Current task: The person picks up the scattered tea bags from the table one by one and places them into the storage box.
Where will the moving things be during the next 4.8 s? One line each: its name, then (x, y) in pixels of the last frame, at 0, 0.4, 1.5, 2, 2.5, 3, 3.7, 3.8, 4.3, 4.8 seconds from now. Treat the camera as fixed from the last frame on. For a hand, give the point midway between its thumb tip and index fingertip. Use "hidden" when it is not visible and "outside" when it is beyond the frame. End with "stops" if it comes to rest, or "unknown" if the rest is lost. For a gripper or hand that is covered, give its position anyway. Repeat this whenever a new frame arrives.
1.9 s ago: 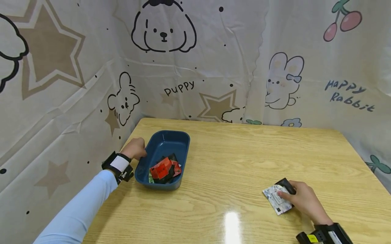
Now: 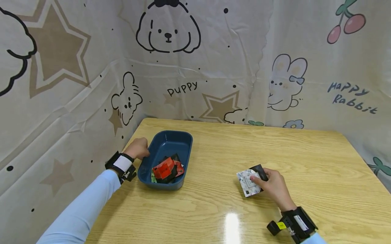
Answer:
black and white tea bag packet: (252, 180) (245, 179) (230, 176) (223, 176) (215, 176) (211, 173) (201, 167) (199, 166) (190, 165) (181, 164)
right hand: (246, 174) (240, 173) (225, 171) (219, 171) (212, 170) (207, 168) (198, 162) (196, 162) (188, 161) (180, 160)

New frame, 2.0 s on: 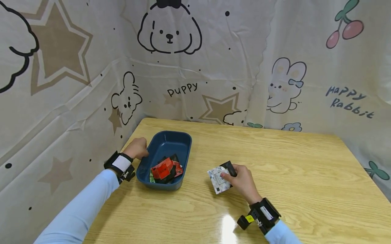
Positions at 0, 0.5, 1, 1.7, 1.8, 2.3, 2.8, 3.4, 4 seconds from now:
black and white tea bag packet: (222, 177) (214, 177) (210, 174) (200, 167) (199, 167) (190, 165) (181, 165) (173, 164) hidden
right hand: (218, 172) (211, 171) (206, 169) (197, 163) (196, 162) (187, 161) (179, 160) (174, 159) unknown

